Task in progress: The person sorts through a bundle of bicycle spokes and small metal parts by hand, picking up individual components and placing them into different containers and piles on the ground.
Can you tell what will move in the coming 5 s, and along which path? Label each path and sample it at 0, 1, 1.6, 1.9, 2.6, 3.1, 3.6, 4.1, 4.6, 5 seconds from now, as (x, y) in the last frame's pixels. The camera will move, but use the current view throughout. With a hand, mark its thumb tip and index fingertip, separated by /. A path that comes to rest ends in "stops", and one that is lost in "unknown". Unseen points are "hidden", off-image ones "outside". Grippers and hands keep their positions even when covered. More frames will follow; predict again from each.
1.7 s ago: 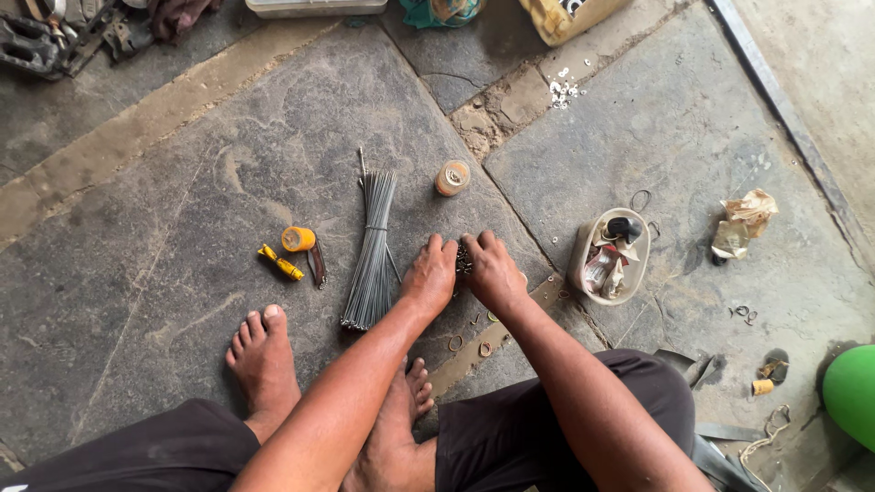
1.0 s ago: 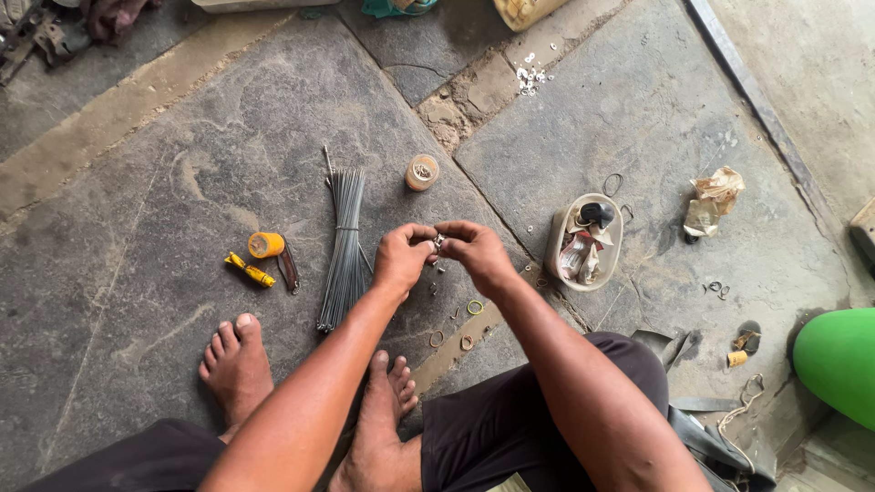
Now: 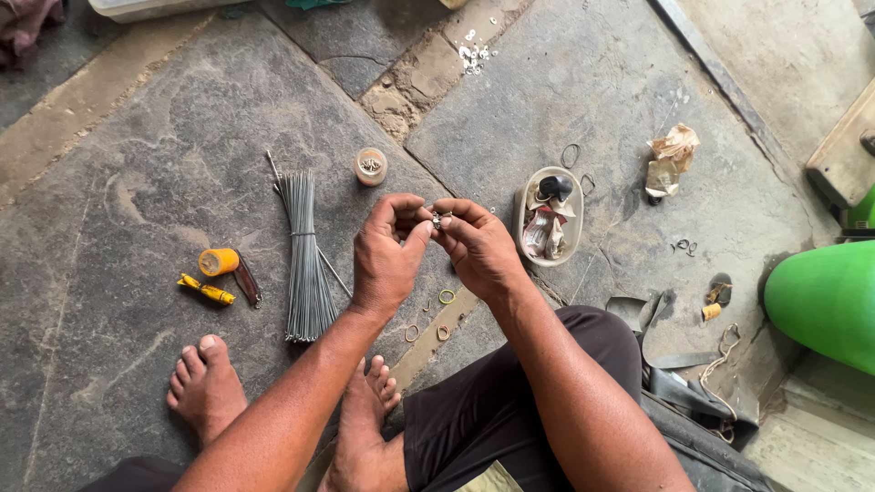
handful of silver spoke nipples: (437, 220) (447, 218) (444, 218) (441, 218) (440, 231) (439, 232) (434, 233) (433, 247) (383, 233) (383, 233)
left hand: (429, 223)/(421, 203) (412, 209)/(409, 203) (411, 208)/(408, 202) (410, 209)/(408, 203) (414, 210)/(400, 195) (389, 197)/(387, 192) (384, 203)/(357, 160) (382, 182)/(357, 133) (377, 231)/(350, 178) (372, 227)/(349, 190)
right hand: (446, 219)/(441, 207) (457, 216)/(447, 198) (455, 210)/(445, 196) (450, 213)/(448, 199) (435, 215)/(428, 213) (440, 210)/(431, 211) (441, 214)/(430, 217) (423, 226)/(413, 232) (419, 183)/(407, 178) (374, 157)/(366, 151)

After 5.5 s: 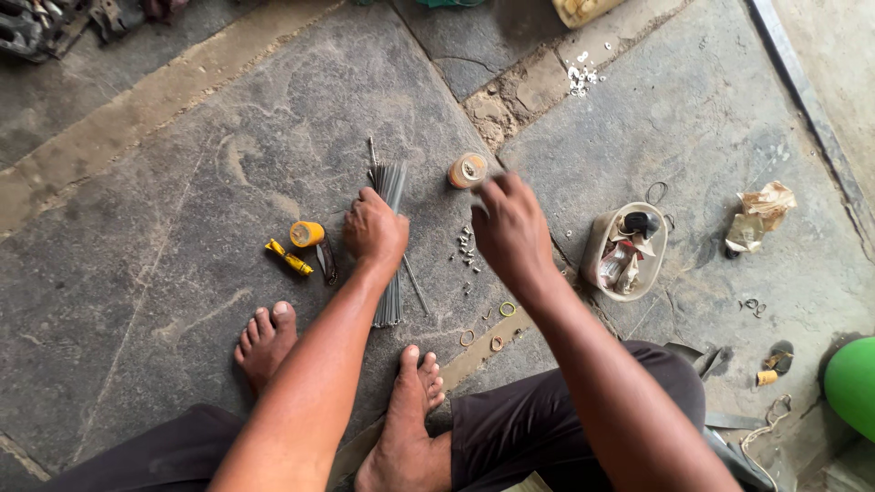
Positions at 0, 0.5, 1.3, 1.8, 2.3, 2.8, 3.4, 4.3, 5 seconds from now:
bundle of steel bicycle spokes: (386, 243) (380, 298) (405, 320) (400, 313) (400, 315) (429, 320) (448, 327) (438, 329) (432, 317)
left hand: (395, 217)/(371, 202) (437, 278)/(417, 281) (451, 292)/(436, 296) (450, 297)/(434, 298) (454, 298)/(436, 300) (467, 300)/(452, 319) (499, 323)/(474, 329) (495, 325)/(468, 329) (484, 316)/(462, 320)
right hand: (476, 205)/(478, 192) (520, 241)/(513, 224) (499, 251)/(507, 255) (507, 265)/(491, 234) (502, 265)/(489, 247) (522, 279)/(498, 254) (549, 326)/(558, 315) (543, 327)/(548, 307) (536, 315)/(534, 305)

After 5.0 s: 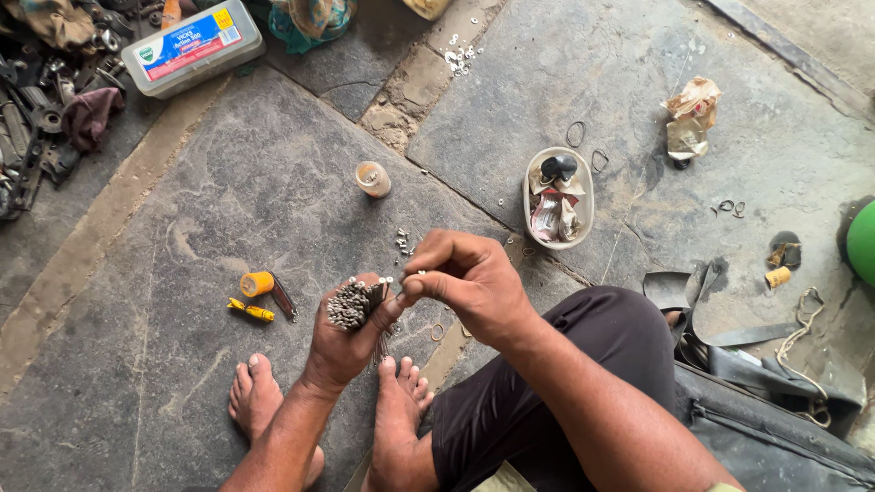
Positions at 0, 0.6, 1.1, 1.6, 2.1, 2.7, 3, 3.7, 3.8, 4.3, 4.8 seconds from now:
bundle of steel bicycle spokes: (357, 317) (360, 313) (366, 313) (367, 310) (369, 317) (372, 315) (369, 314) (368, 317) (369, 317) (356, 319) (346, 332)
left hand: (401, 302)/(389, 312) (402, 299)/(393, 307) (405, 296)/(396, 309) (405, 285)/(396, 305) (404, 286)/(401, 297) (405, 292)/(397, 306) (402, 290)/(399, 301) (402, 289)/(400, 300) (404, 289)/(401, 298) (399, 285)/(391, 296) (402, 298)/(389, 308)
right hand: (409, 285)/(414, 277) (417, 288)/(416, 259) (418, 264)/(424, 254) (446, 217)/(424, 226) (448, 217)/(424, 227) (424, 252)/(422, 237) (426, 251)/(409, 226) (426, 247)/(412, 222) (421, 239)/(415, 231) (426, 229)/(421, 234) (438, 231)/(426, 227)

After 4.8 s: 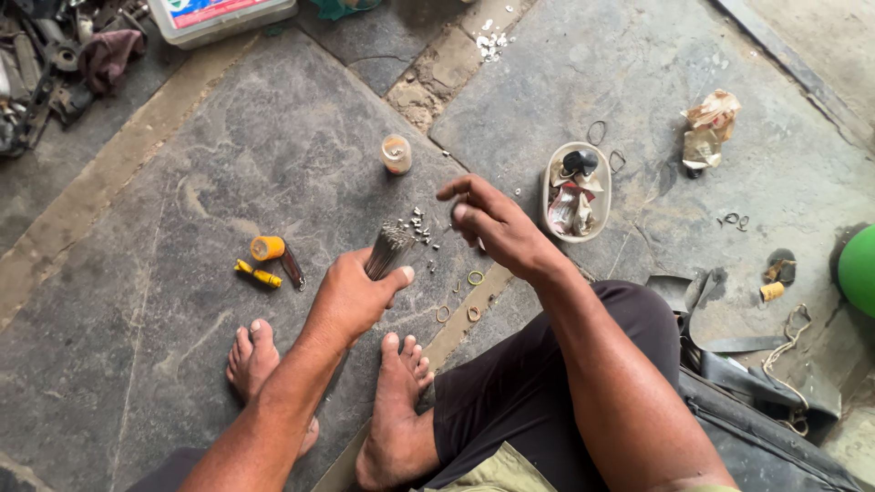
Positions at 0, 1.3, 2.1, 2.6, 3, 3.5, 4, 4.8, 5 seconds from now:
bundle of steel bicycle spokes: (360, 298) (349, 305) (347, 272) stops
handful of silver spoke nipples: (420, 228) (420, 228) (420, 228) (420, 228) (423, 223) (430, 228) (425, 221) (444, 197) (440, 193)
left hand: (410, 270)/(394, 280) (378, 250)/(369, 257) (414, 237)/(406, 215) (422, 230)/(406, 195) (420, 228)/(424, 211) (426, 242)/(423, 220) (429, 225)/(427, 218) (442, 207)/(447, 194) (441, 201)/(450, 185)
right hand: (456, 205)/(441, 200) (479, 201)/(478, 200) (461, 159)/(467, 150) (427, 138)/(425, 132) (440, 225)/(428, 203) (445, 258)/(441, 209) (435, 228)/(430, 220) (456, 178)/(455, 186) (451, 173)/(451, 185)

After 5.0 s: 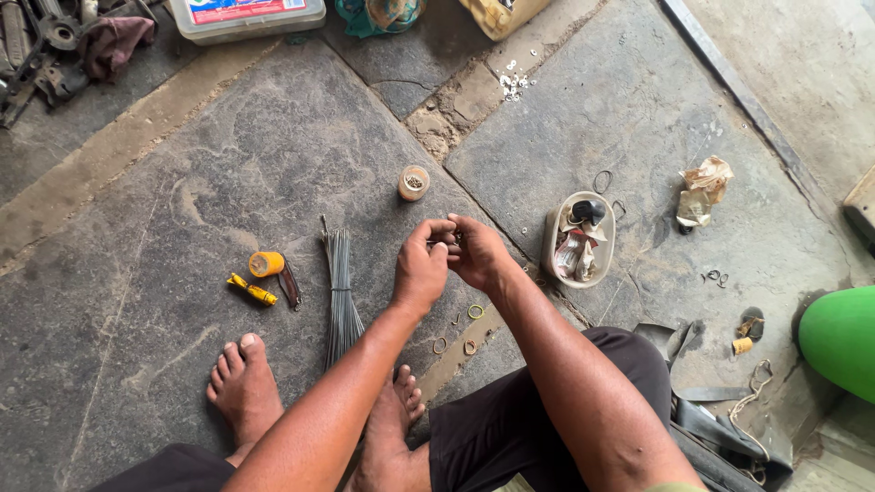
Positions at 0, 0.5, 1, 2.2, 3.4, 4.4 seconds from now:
left hand: (442, 244)/(453, 229) (381, 245)/(384, 238) (394, 256)/(392, 241) (396, 261)/(398, 253) (400, 265)/(402, 260) (424, 275)/(424, 269)
right hand: (452, 214)/(451, 227) (444, 198)/(436, 198) (428, 178)/(423, 176) (438, 292)/(425, 265) (420, 171)/(415, 166) (440, 270)/(438, 265)

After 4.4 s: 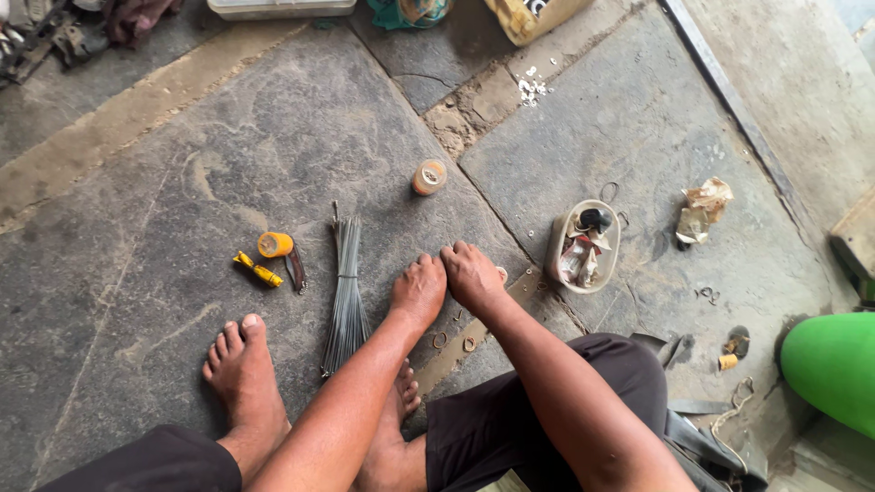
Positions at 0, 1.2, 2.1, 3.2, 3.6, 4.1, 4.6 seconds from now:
small translucent plastic jar: (429, 178) (441, 189) (526, 209) (520, 213) stops
small yellow plastic container: (279, 245) (279, 245) (295, 253) (416, 286) (404, 283) (406, 277) (413, 270)
round yellow lid: (268, 245) (268, 245) hidden (424, 284) (417, 283) (480, 243) (480, 250)
left hand: (432, 275)/(431, 270) (406, 188)/(404, 189) (306, 260)/(286, 238) (409, 266)/(420, 280) (400, 251)/(403, 280) (402, 256)/(404, 269) (412, 261)/(396, 265)
right hand: (448, 271)/(447, 267) (436, 205)/(445, 163) (535, 213)/(566, 174) (417, 299)/(430, 277) (428, 292)/(416, 283) (455, 265)/(454, 253) (453, 289)/(447, 276)

